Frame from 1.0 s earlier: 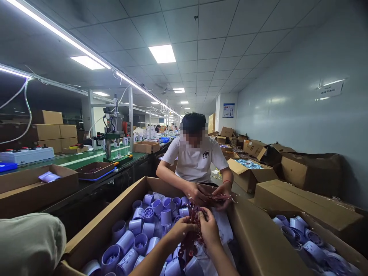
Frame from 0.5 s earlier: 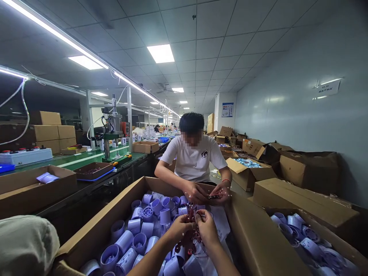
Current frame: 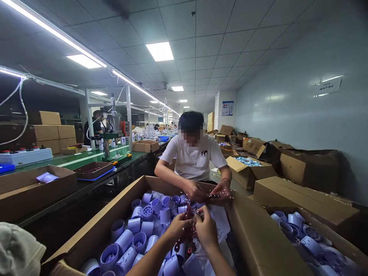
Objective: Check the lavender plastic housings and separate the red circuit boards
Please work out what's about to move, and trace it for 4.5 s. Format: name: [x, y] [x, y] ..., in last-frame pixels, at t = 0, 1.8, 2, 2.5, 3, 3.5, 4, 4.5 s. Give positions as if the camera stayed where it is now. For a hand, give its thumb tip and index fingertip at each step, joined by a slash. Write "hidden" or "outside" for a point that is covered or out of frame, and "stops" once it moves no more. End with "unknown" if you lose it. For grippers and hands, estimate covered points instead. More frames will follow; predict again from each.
left hand: [195, 221]/[192, 223] [201, 227]/[198, 229] [201, 226]/[198, 227] [198, 222]/[197, 221] [199, 222]/[195, 225] [198, 219]/[196, 222] [197, 220]/[193, 227] [194, 226]/[192, 227]

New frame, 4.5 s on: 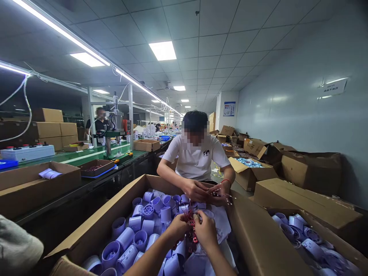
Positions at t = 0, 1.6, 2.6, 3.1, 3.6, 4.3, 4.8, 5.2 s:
cluster of small red circuit boards with wires: [191, 226] [190, 223] [197, 224] [198, 220] [194, 217] [194, 221] stops
left hand: [195, 225]/[194, 226] [197, 222]/[195, 222] [201, 223]/[198, 228] [204, 222]/[201, 229] [194, 211]/[192, 219] [201, 221]/[197, 228] [201, 220]/[197, 229] [199, 217]/[195, 228]
right hand: [195, 215]/[191, 216] [191, 215]/[187, 213] [199, 207]/[198, 206] [201, 210]/[198, 207] [203, 210]/[201, 207] [193, 210]/[194, 211] [196, 211]/[194, 210] [197, 212]/[193, 208]

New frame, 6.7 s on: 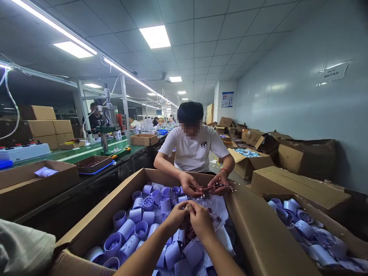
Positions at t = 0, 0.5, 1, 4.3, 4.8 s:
cluster of small red circuit boards with wires: [187, 209] [190, 206] [196, 224] hidden hidden
right hand: [190, 205]/[185, 203] [196, 195]/[191, 195] [204, 191]/[200, 197] unknown

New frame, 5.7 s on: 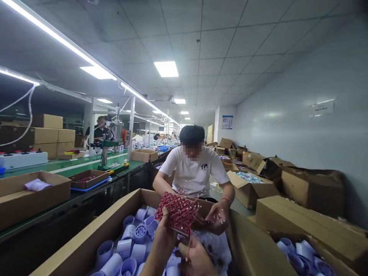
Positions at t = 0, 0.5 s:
red circuit board panel with wires: [177, 212] [194, 228]
left hand: [170, 208]/[175, 201] [180, 224]/[184, 212]
right hand: [179, 241]/[180, 233] [212, 223]/[206, 216]

